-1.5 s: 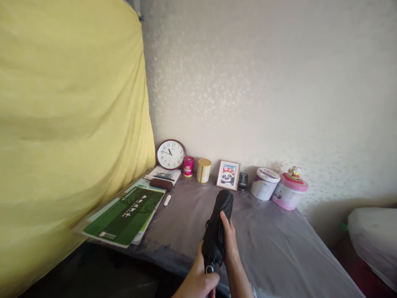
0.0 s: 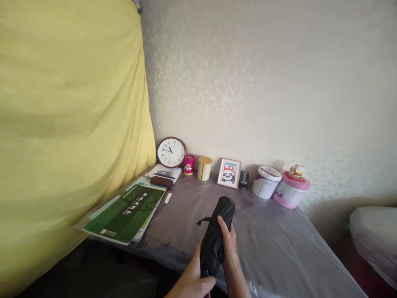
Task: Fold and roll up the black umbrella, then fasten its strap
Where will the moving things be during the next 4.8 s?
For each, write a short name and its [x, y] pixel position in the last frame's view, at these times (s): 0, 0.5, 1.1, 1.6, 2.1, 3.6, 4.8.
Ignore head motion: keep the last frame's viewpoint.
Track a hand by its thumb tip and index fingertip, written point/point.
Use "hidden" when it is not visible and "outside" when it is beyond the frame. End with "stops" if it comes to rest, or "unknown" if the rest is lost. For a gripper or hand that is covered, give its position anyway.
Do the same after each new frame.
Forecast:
black folding umbrella: [215, 236] [216, 237] [213, 235] [209, 235] [208, 237] [206, 239] [203, 232]
left hand: [215, 281]/[206, 239] [214, 272]/[203, 238] [211, 254]/[199, 227] [201, 258]/[207, 230] [200, 257]/[209, 235] [189, 271]/[200, 237] [177, 254]/[190, 225]
right hand: [221, 217]/[220, 216] [221, 219]/[218, 217] [219, 221]/[220, 218] [216, 229]/[215, 221] [218, 237]/[216, 238] [210, 229]/[202, 226] [247, 246]/[242, 243]

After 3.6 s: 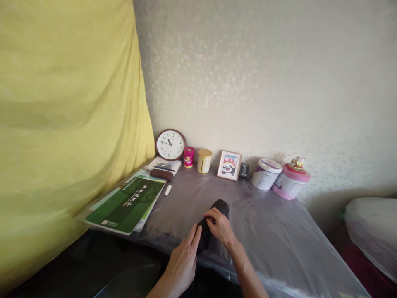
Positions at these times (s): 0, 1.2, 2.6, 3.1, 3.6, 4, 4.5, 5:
black folding umbrella: [206, 229] [203, 222] [219, 218] [218, 217] [218, 223] [217, 224] [223, 228] [224, 230]
left hand: [189, 258]/[200, 227] [178, 243]/[190, 216] [200, 239]/[194, 235] [207, 243]/[205, 233] [207, 250]/[207, 226] [205, 251]/[205, 228] [204, 257]/[208, 228] [202, 264]/[209, 229]
right hand: [210, 220]/[202, 217] [247, 235]/[241, 232] unknown

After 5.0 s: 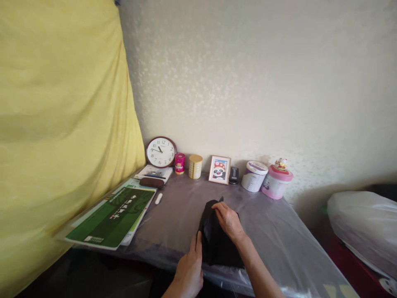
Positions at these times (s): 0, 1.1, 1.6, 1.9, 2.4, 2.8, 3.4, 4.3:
left hand: [193, 272]/[200, 235] [199, 267]/[208, 236] [195, 264]/[206, 237] [196, 276]/[205, 237] [195, 273]/[204, 235] [196, 274]/[204, 234] [196, 276]/[203, 238] [197, 262]/[199, 243]
right hand: [217, 208]/[211, 209] [204, 212]/[202, 216] [207, 217]/[203, 218] [219, 204]/[216, 203] [243, 234]/[242, 235] [239, 230]/[238, 232] [208, 213]/[208, 211] [201, 218]/[198, 216]

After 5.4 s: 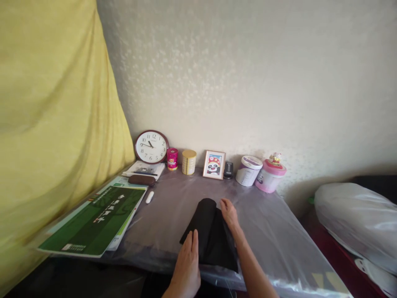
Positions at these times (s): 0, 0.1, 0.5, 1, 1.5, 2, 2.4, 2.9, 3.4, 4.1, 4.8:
left hand: [189, 268]/[196, 233] [190, 267]/[196, 232] [190, 267]/[195, 232] [188, 270]/[194, 232] [188, 267]/[192, 237] [195, 259]/[199, 238] [192, 264]/[198, 234] [191, 263]/[193, 233] [193, 263]/[193, 232] [188, 268]/[193, 232] [188, 266]/[191, 236]
right hand: [221, 203]/[219, 201] [230, 210]/[228, 209] [233, 222]/[230, 224] [215, 206]/[212, 208] [199, 207]/[200, 203] [195, 210]/[192, 216] [194, 220]/[190, 222] [205, 199]/[201, 198] [233, 220]/[229, 224] [218, 211]/[216, 211] [199, 209]/[200, 205]

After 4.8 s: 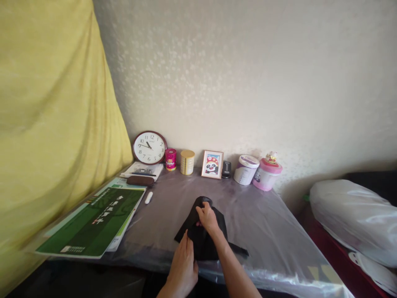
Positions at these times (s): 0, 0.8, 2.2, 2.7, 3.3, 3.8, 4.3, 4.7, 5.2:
left hand: [189, 264]/[191, 235] [193, 258]/[195, 230] [187, 265]/[192, 229] [188, 263]/[191, 228] [189, 265]/[192, 229] [189, 266]/[194, 233] [189, 264]/[189, 238] [193, 265]/[200, 233] [187, 269]/[195, 230]
right hand: [198, 207]/[199, 204] [193, 217]/[187, 219] [223, 209]/[221, 206] [224, 212]/[221, 219] [224, 209]/[220, 213] [205, 200]/[205, 200] [199, 205]/[199, 203] [197, 210]/[193, 207] [200, 205]/[194, 205]

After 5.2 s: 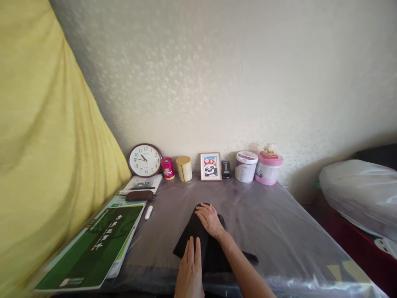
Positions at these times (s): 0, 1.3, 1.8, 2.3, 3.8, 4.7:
black folding umbrella: [202, 237] [204, 237] [210, 234] [211, 234] [211, 241] [211, 241]
left hand: [193, 286]/[198, 240] [187, 262]/[186, 240] [193, 260]/[196, 251] [202, 266]/[194, 236] [202, 274]/[198, 246] [207, 274]/[207, 241]
right hand: [200, 213]/[195, 213] [237, 225]/[233, 222] unknown

